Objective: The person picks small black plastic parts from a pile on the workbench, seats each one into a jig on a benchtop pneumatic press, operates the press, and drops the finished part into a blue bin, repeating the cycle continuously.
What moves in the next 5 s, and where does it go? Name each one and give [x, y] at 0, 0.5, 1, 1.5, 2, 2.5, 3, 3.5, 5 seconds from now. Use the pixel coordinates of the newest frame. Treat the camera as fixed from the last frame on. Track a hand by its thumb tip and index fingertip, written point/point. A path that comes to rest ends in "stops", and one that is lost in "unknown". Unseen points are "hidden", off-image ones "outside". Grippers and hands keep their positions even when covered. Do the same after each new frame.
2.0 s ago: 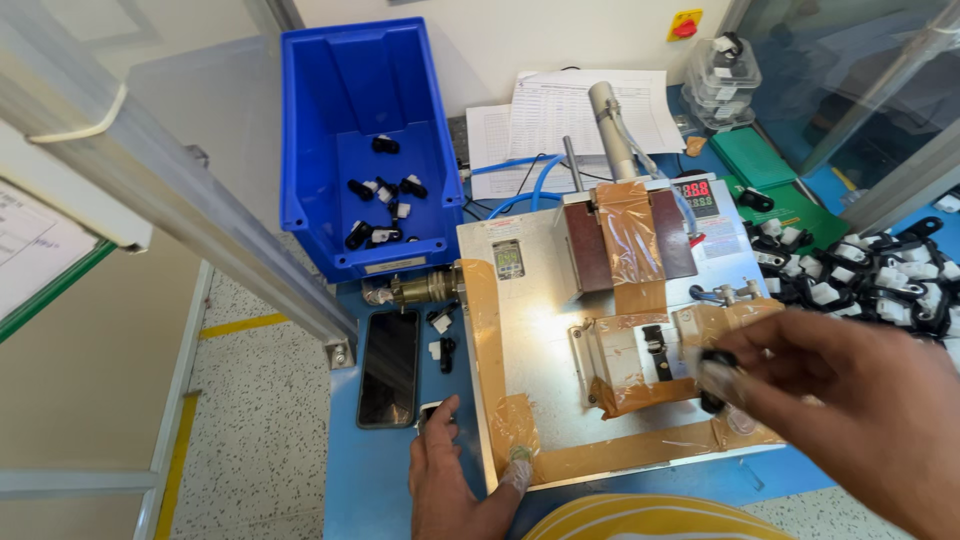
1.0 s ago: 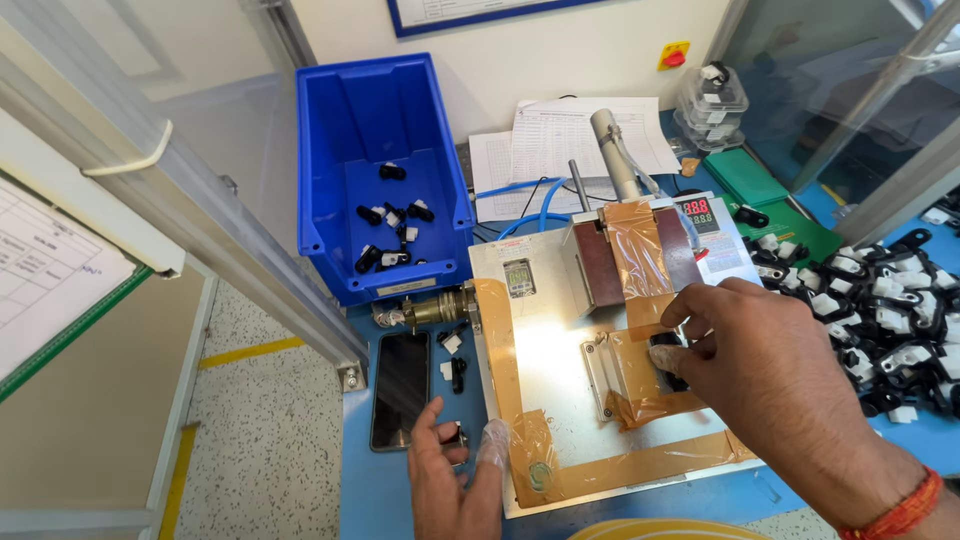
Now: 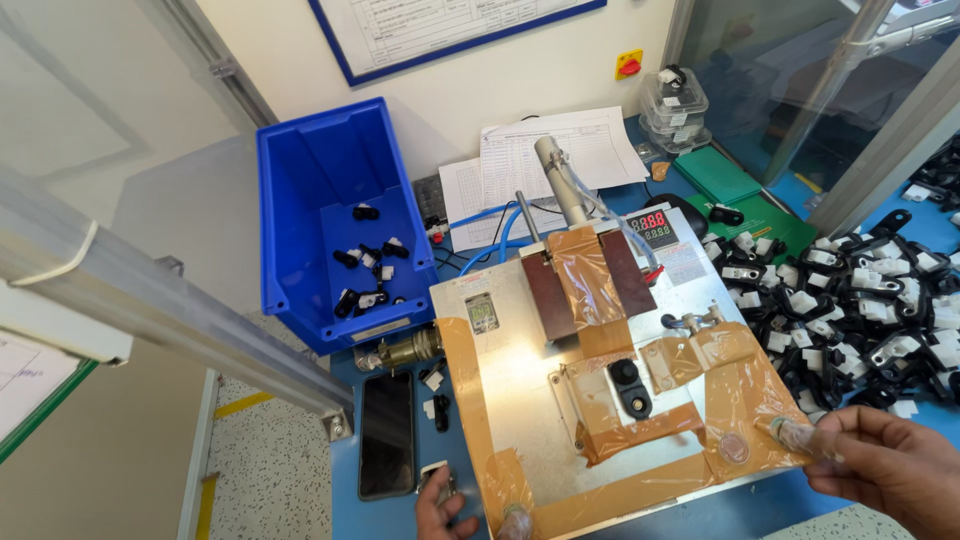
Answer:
black plastic part with white clip: hidden hidden hidden hidden hidden hidden hidden [816, 372] [823, 418]
left hand: [501, 489]/[419, 460] [506, 482]/[411, 444] [564, 425]/[460, 365] [592, 400]/[472, 335] [607, 380]/[475, 319] [601, 387]/[481, 302] [596, 389]/[474, 302] [604, 386]/[490, 295] [584, 415]/[555, 363]
right hand: [820, 436]/[821, 440] [802, 435]/[803, 441] [769, 433]/[803, 440] [764, 431]/[802, 437] [838, 407]/[866, 415] [783, 356]/[799, 338] [764, 303]/[776, 279] [844, 351]/[821, 358] [770, 428]/[810, 417]

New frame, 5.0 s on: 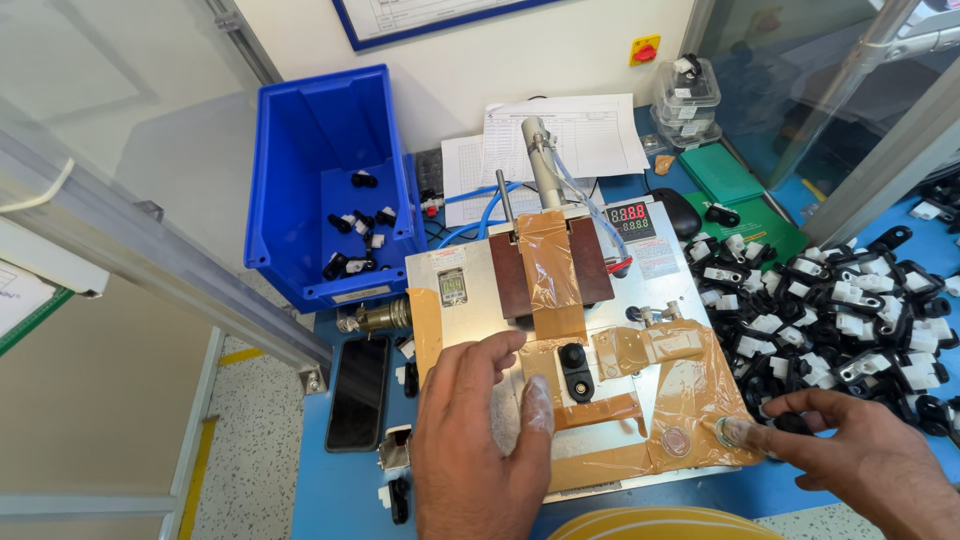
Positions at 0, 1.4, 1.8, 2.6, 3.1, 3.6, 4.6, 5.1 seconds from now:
black plastic part with white clip: [576, 374] [576, 374] [576, 374] [602, 383] [368, 154] [352, 242] stops
black plastic part with white clip: [790, 428] [702, 409] [736, 499] [734, 506] [651, 401] [590, 370] [581, 372] [576, 373]
left hand: [535, 394]/[515, 341] [575, 334]/[583, 295] [570, 371]/[591, 336] [585, 364]/[591, 346] [370, 164]/[335, 134] [486, 479]/[443, 464] [477, 454]/[429, 435] [489, 472]/[438, 463]
right hand: [736, 431]/[780, 425] [700, 404]/[717, 380] [731, 506]/[735, 449] [733, 519]/[725, 421] [662, 402]/[679, 384] [586, 364]/[606, 348] [583, 435]/[582, 341] [667, 433]/[691, 363]

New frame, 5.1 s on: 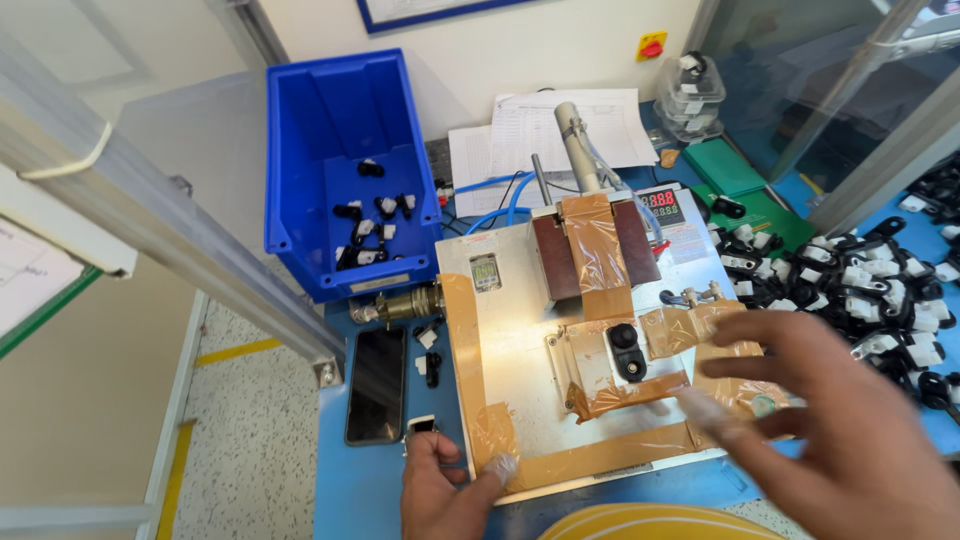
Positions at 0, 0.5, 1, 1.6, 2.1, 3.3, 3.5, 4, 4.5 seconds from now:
left hand: [509, 461]/[456, 454] [493, 473]/[444, 475] [484, 475]/[438, 476] [582, 359]/[526, 336] [590, 359]/[536, 333] [495, 451]/[445, 431] [477, 485]/[427, 475] [492, 485]/[439, 477] [472, 488]/[434, 469]
right hand: [704, 411]/[722, 343] [806, 426]/[840, 390] [781, 410]/[778, 419] [750, 417]/[780, 424] [738, 427]/[769, 431] [709, 435]/[767, 431] [698, 433]/[772, 428] [723, 433]/[789, 417] [776, 424]/[777, 420]

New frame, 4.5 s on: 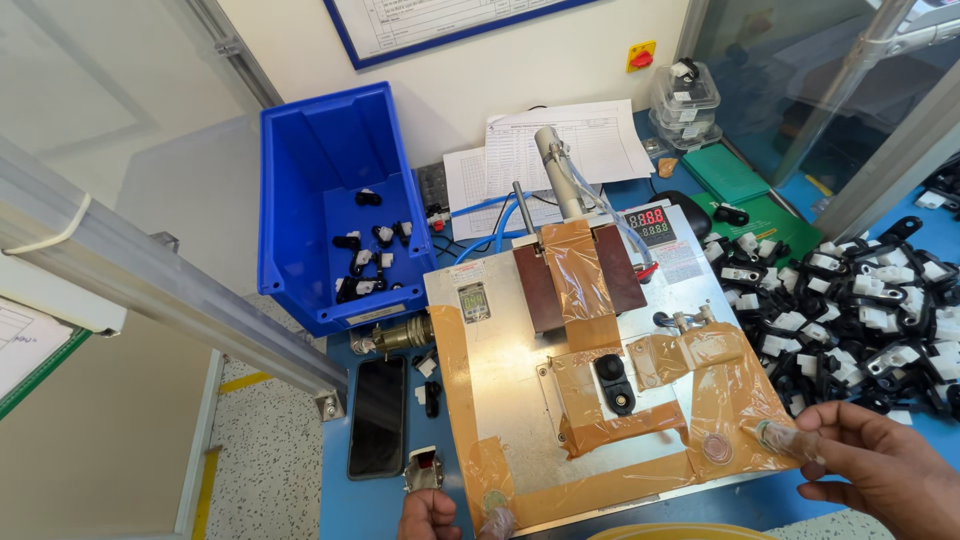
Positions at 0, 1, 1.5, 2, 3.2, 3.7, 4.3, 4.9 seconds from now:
left hand: [485, 515]/[446, 496] [491, 477]/[433, 469] [504, 471]/[452, 460] [490, 515]/[444, 520] [480, 484]/[445, 497] [480, 489]/[439, 493] [486, 500]/[434, 502] [463, 483]/[434, 491]
right hand: [802, 438]/[804, 434] [769, 428]/[779, 428] [768, 430]/[776, 433] [724, 445]/[794, 430] [783, 433]/[799, 423] [789, 431]/[793, 425] [761, 438]/[794, 426] [783, 439]/[793, 422]

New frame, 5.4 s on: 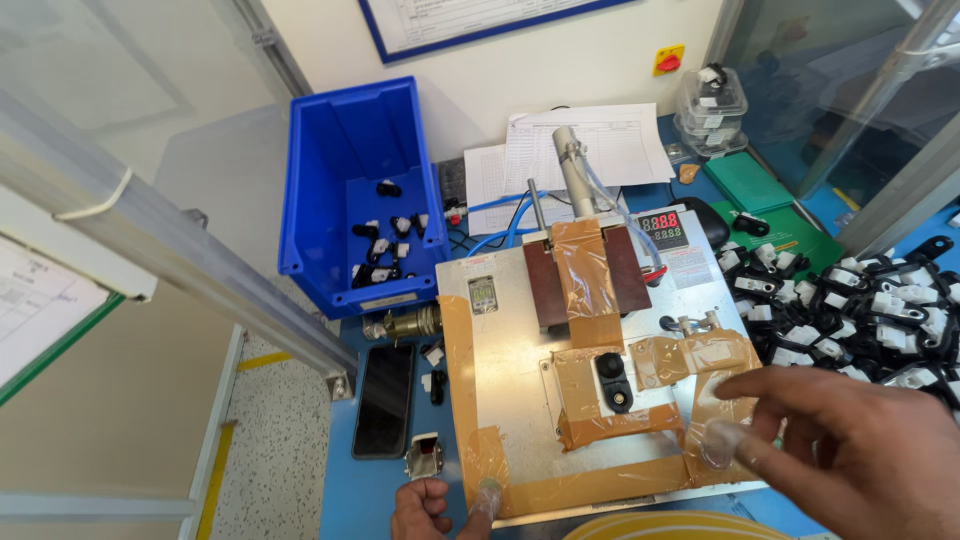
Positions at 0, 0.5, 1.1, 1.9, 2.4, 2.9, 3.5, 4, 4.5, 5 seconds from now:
left hand: [489, 496]/[434, 483] [496, 498]/[442, 483] [467, 468]/[421, 471] [472, 472]/[421, 466] [480, 459]/[424, 447] [479, 459]/[421, 445] [490, 460]/[433, 432] [486, 463]/[426, 444] [471, 469]/[417, 448] [473, 467]/[422, 442]
right hand: [731, 447]/[732, 395] [688, 478]/[642, 387] [668, 492]/[635, 381] [805, 446]/[823, 456] [784, 452]/[818, 465] [772, 449]/[804, 457] [766, 449]/[803, 463] [744, 452]/[810, 443] [725, 456]/[828, 441] [633, 378]/[639, 357]

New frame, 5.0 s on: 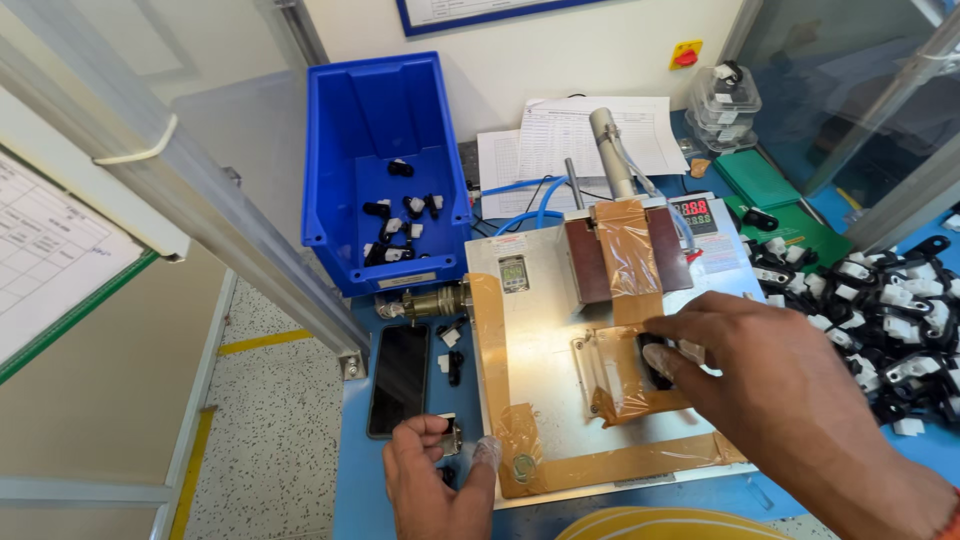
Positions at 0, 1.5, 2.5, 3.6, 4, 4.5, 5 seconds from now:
left hand: [488, 447]/[436, 422] [523, 459]/[467, 417] [533, 474]/[474, 426] [523, 460]/[468, 420] [519, 479]/[466, 443] [482, 460]/[433, 427] [520, 436]/[459, 388]
right hand: [662, 358]/[665, 339] outside/[763, 431] [662, 354]/[668, 343] [767, 368]/[784, 348] [820, 448]/[825, 444] [790, 446]/[793, 448] [763, 442]/[778, 447]

